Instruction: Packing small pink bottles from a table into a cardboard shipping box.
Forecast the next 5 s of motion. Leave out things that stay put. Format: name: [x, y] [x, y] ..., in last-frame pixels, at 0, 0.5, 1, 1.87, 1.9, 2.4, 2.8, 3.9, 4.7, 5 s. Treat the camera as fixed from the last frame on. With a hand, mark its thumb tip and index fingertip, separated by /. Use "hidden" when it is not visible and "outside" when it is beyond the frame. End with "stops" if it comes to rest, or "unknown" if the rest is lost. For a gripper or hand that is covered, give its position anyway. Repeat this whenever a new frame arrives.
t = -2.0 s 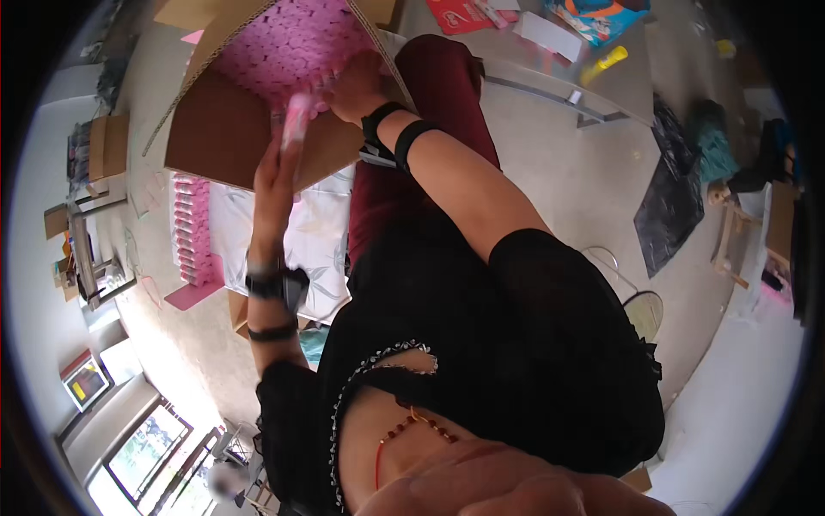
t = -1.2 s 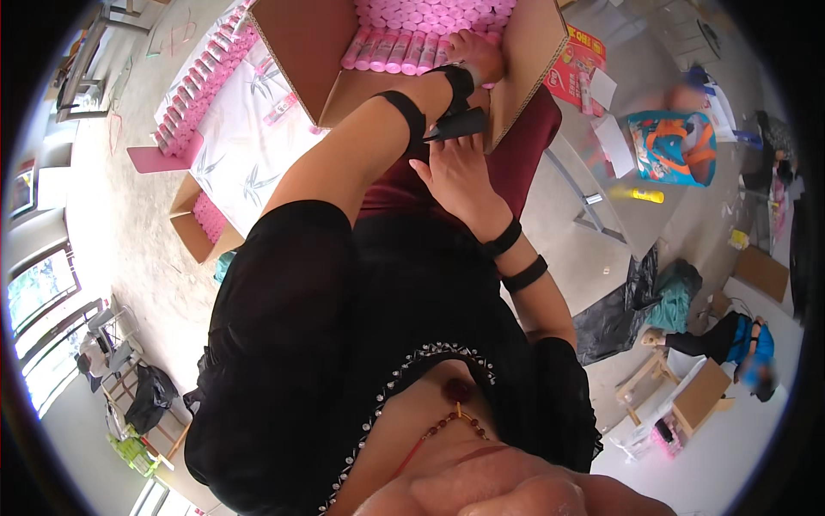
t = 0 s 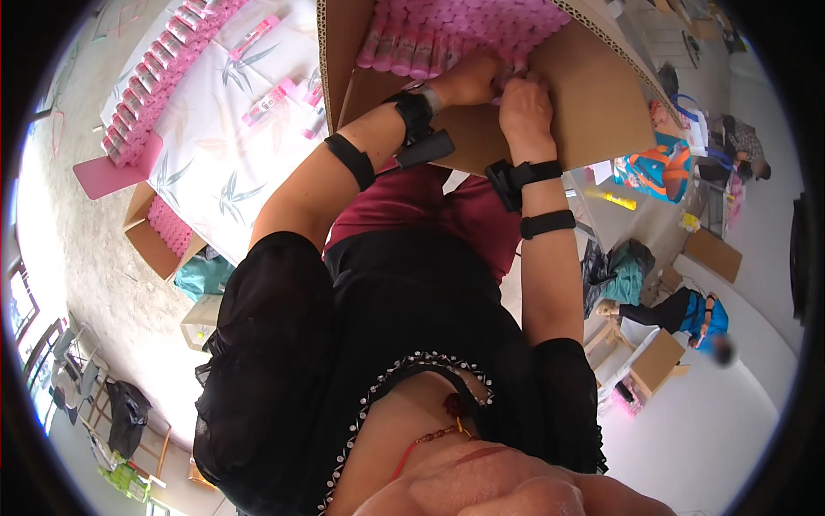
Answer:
pair of small pink bottles: [314, 108] [314, 108] [314, 108] [329, 77] [328, 78] [314, 104] [316, 99] [312, 105] [315, 104] [319, 99]
left hand: [492, 89]/[504, 73] [498, 95]/[509, 72] [494, 89]/[503, 74] [330, 84]/[322, 72] [329, 83]/[322, 72] [307, 117]/[293, 99] [327, 121]/[297, 90] [292, 110]/[291, 99] [308, 113]/[305, 94] [331, 121]/[309, 88]
right hand: [510, 88]/[504, 82] [502, 73]/[503, 68] [497, 74]/[500, 66] [490, 66]/[513, 49] stops

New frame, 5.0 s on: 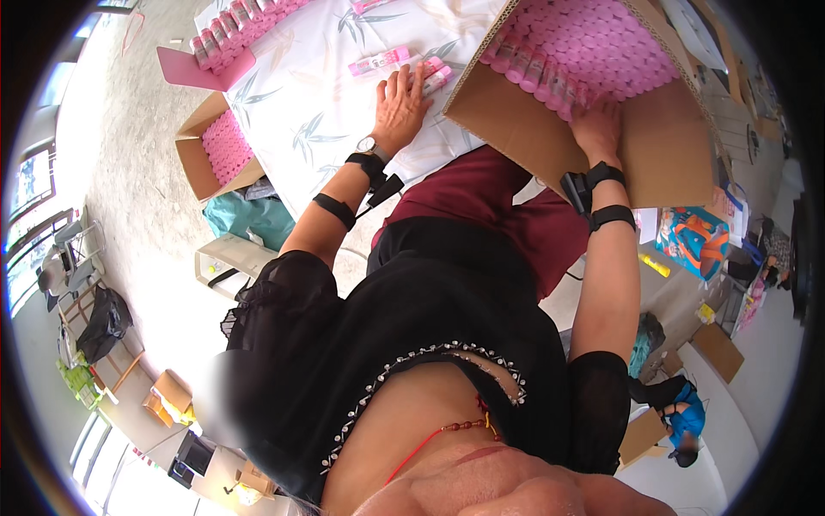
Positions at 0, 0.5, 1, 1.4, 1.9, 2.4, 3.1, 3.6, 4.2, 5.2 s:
pair of small pink bottles: [427, 77] [406, 104] [554, 75] [583, 89] [584, 95] [579, 95] [583, 103] hidden hidden hidden
small pink bottle: [371, 4] [371, 4] [371, 4] [371, 4] [371, 4] [371, 4] [371, 4] [371, 4] outside [384, 46]
left hand: [430, 102]/[422, 63] [404, 123]/[398, 87] [541, 84]/[539, 56] [578, 106]/[570, 81] [575, 117]/[573, 93] [567, 107]/[572, 92] [566, 108]/[576, 98] [570, 101]/[582, 85] [353, 20]/[349, 4] [375, 67]/[370, 35]
right hand: [578, 103]/[605, 93] [576, 102]/[602, 94] [564, 83]/[576, 80] [592, 85]/[586, 91] [591, 90]/[588, 93] [593, 90]/[587, 88] [588, 95]/[588, 87] [566, 96]/[573, 77] [571, 96]/[583, 79] unknown

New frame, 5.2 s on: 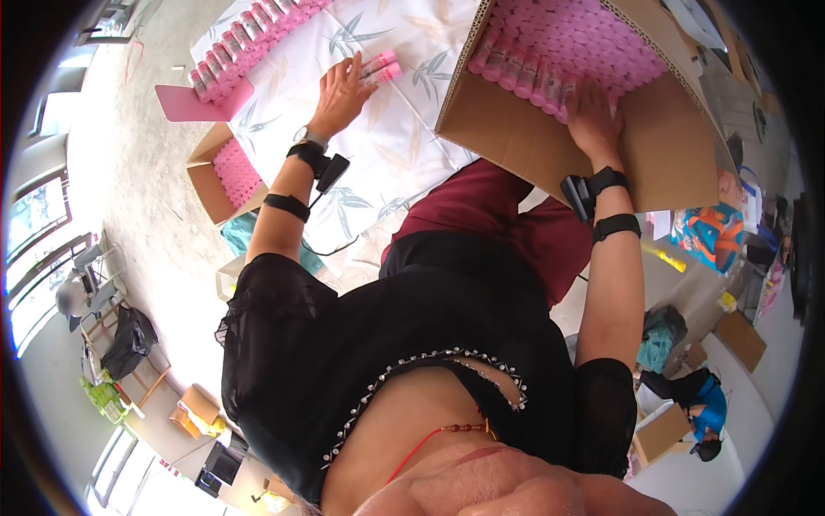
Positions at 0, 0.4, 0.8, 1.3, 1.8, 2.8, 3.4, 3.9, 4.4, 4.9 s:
small pink bottle: [373, 64] [360, 85] [351, 113] [539, 71] hidden hidden hidden hidden hidden hidden
small pink bottle: [379, 76] [370, 96] [363, 121] [549, 81] hidden hidden hidden hidden hidden hidden
left hand: [367, 86]/[358, 54] [363, 108]/[351, 77] [356, 134]/[341, 104] [524, 87]/[534, 70] [552, 84]/[543, 64] [536, 92]/[534, 76] [541, 100]/[547, 71] [542, 91]/[540, 67] [539, 96]/[537, 72] [546, 98]/[552, 71]

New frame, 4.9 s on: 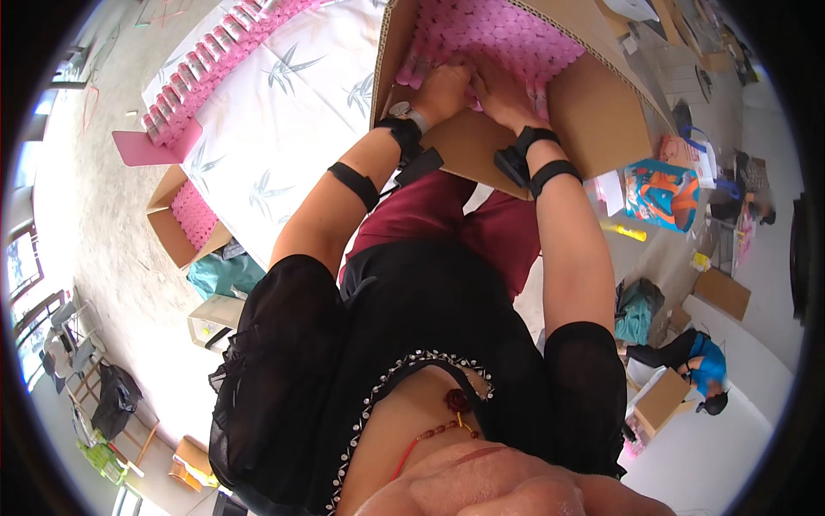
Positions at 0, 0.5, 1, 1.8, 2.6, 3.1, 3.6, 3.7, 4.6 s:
pair of small pink bottles: hidden outside outside [340, 4] [442, 148] [469, 66] [467, 71] [463, 72] [459, 73]
left hand: [477, 99]/[480, 72] [420, 132]/[450, 97] [280, 9]/outside [342, 25]/[338, 16] [402, 187]/[399, 166] [459, 59]/[441, 50] [436, 77]/[430, 45] [429, 80]/[427, 48] [429, 74]/[434, 53]
right hand: [476, 74]/[475, 52] [475, 79]/[478, 59] [474, 86]/[481, 75] [479, 88]/[484, 73] [463, 77]/[471, 54] [459, 71]/[464, 50] [448, 82]/[463, 50] [442, 90]/[460, 51] [448, 89]/[456, 54]

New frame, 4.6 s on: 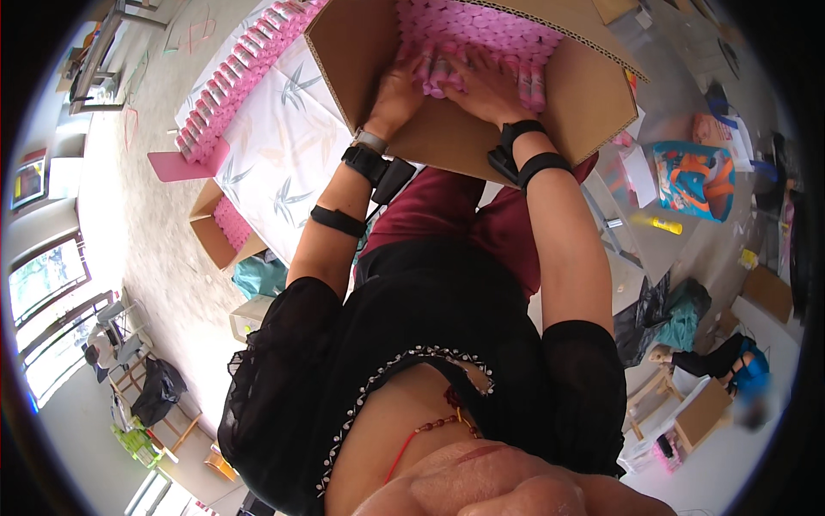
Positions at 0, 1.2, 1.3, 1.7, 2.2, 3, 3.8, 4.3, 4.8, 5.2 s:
pair of small pink bottles: hidden hidden hidden hidden [280, 17] [279, 22] [319, 126] [324, 125] stops
left hand: [421, 76]/[423, 54] [441, 86]/[433, 51] [449, 91]/[433, 54] [407, 160]/[432, 114] [303, 8]/[272, 5] [303, 27]/[285, 16] [326, 148]/[281, 127] [315, 138]/[296, 119] [321, 142]/[300, 123] [335, 145]/[310, 122]
right hand: [443, 87]/[447, 52] [447, 79]/[436, 50] [449, 80]/[439, 51] [446, 85]/[442, 55] [456, 100]/[455, 73] [434, 90]/[436, 61] [436, 80]/[435, 54] stops

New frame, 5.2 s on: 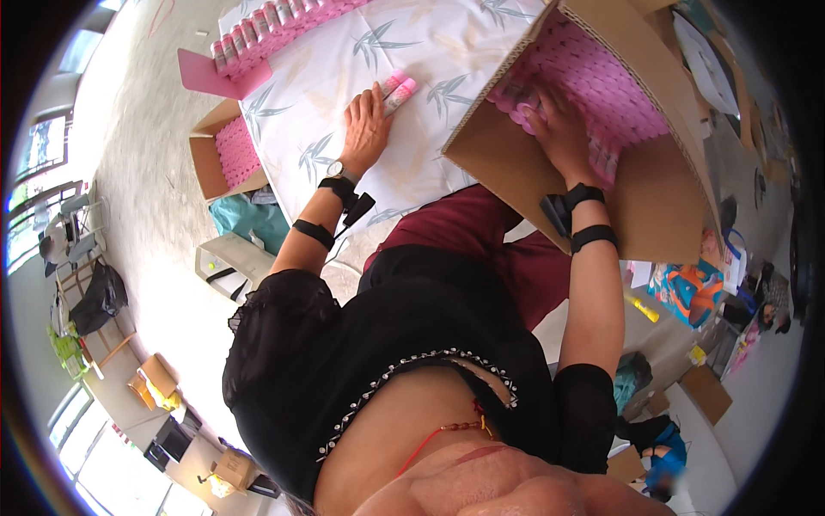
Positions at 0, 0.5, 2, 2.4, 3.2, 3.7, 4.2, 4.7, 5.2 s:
pair of small pink bottles: [393, 94] [438, 188] [512, 63] hidden hidden hidden hidden hidden hidden
left hand: [390, 119]/[377, 85] [415, 215]/[419, 163] [509, 68]/[519, 54] [495, 84]/[508, 76] [516, 105]/[527, 80] [514, 116]/[516, 82] [530, 127]/[525, 92] [534, 106]/[544, 84] [544, 110]/[548, 87]
right hand: [526, 109]/[536, 83] [522, 105]/[534, 80] [511, 100]/[527, 74] [513, 103]/[528, 80] [533, 95]/[530, 75] [516, 81]/[515, 83] [526, 87]/[526, 87] [546, 105]/[555, 88] [566, 122]/[607, 125]

